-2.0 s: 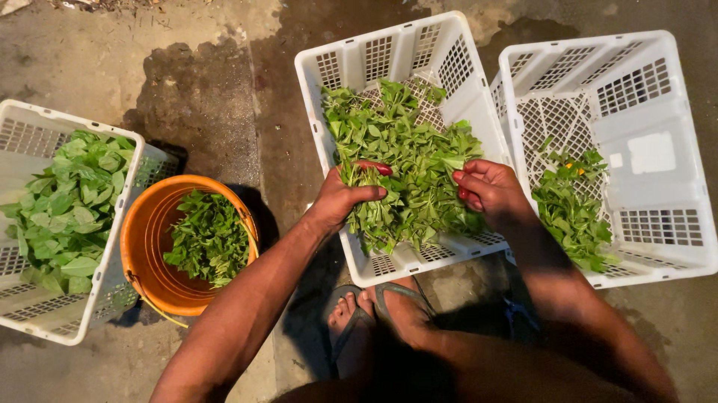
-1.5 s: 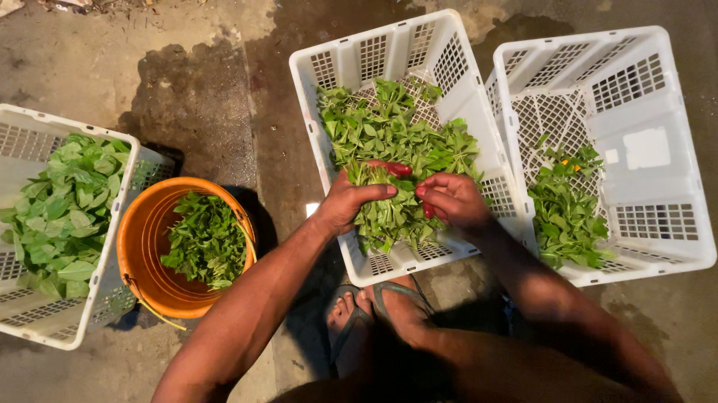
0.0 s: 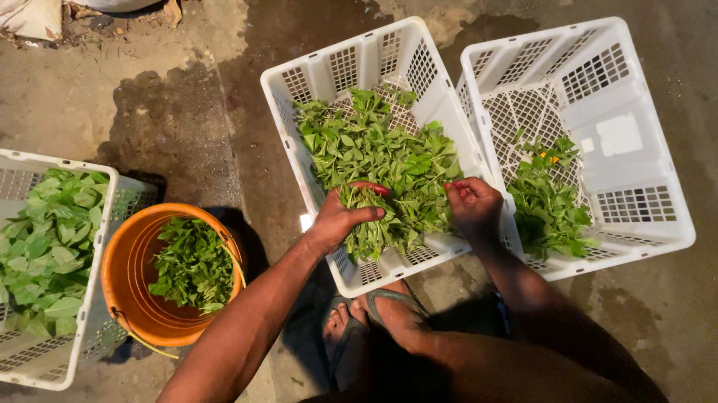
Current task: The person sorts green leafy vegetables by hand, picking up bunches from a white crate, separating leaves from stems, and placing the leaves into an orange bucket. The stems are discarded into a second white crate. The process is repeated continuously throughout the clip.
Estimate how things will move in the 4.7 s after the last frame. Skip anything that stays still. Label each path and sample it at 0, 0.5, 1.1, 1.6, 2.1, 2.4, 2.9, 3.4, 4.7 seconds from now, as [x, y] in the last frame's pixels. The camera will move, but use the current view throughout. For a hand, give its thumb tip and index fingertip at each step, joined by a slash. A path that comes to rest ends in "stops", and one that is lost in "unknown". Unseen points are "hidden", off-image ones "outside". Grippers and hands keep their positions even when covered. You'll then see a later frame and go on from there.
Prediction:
bunch of green leafy sprigs: [366, 219] [374, 224] [361, 218] [380, 219] [371, 218] [368, 218] [361, 216] [363, 226] [359, 207]
left hand: [380, 214]/[384, 194] [390, 228]/[400, 207] [373, 214]/[373, 199] [391, 232]/[394, 210] [383, 231]/[384, 205] [380, 227]/[384, 204] [378, 213]/[379, 195] [379, 225]/[382, 206] [376, 204]/[374, 189]
right hand: [447, 185]/[451, 187] [412, 234]/[411, 226] [432, 184]/[433, 179] [422, 214]/[427, 208] [446, 162]/[435, 151] [444, 167]/[441, 162] [442, 183]/[439, 180] [388, 218]/[393, 214] [452, 159]/[449, 156]

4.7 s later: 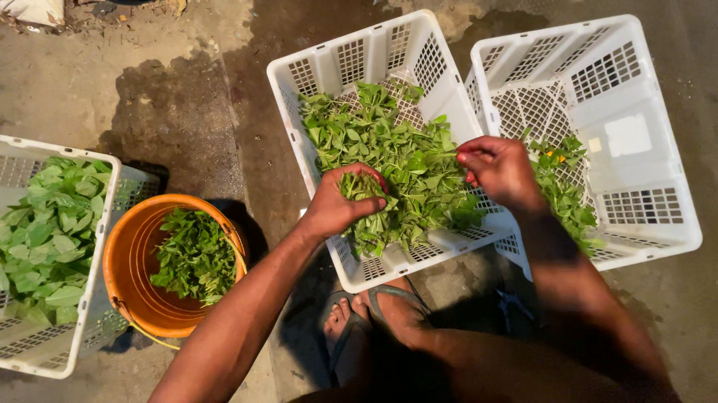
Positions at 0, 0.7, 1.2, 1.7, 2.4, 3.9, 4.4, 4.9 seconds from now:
bunch of green leafy sprigs: [366, 206] [380, 218] [370, 212] [376, 210] [376, 216] [361, 229] [360, 233] [374, 228]
left hand: [383, 203]/[381, 187] [394, 230]/[391, 203] [386, 216]/[381, 190] [391, 216]/[390, 192] [390, 227]/[386, 194] [377, 233]/[381, 216] [377, 238]/[378, 221] [375, 237]/[376, 207]
right hand: [460, 158]/[457, 155] [417, 201]/[410, 186] [449, 176]/[448, 171] [467, 160]/[466, 157] [437, 191]/[451, 186] [436, 152]/[433, 146] [386, 144]/[405, 141] [415, 187]/[412, 181]

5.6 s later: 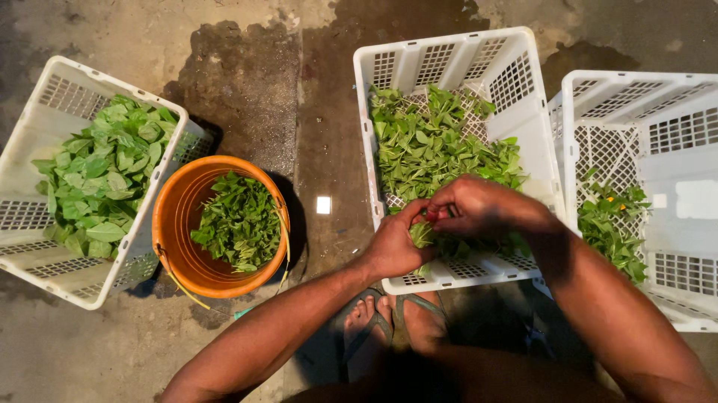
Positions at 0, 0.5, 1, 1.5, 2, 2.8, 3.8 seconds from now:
bunch of green leafy sprigs: [423, 235] [423, 249] [412, 242] [421, 239] [425, 247] [435, 242] [425, 254]
left hand: [439, 251]/[435, 206] [433, 270]/[443, 225] [429, 257]/[433, 227] [434, 252]/[435, 227] [439, 265]/[442, 235] [436, 259]/[445, 229] [432, 275]/[452, 236]
right hand: [439, 224]/[439, 215] [428, 155]/[416, 151] [473, 186]/[469, 181] [442, 230]/[454, 229] [438, 163]/[438, 153] [451, 226]/[458, 223] [434, 174]/[432, 168]

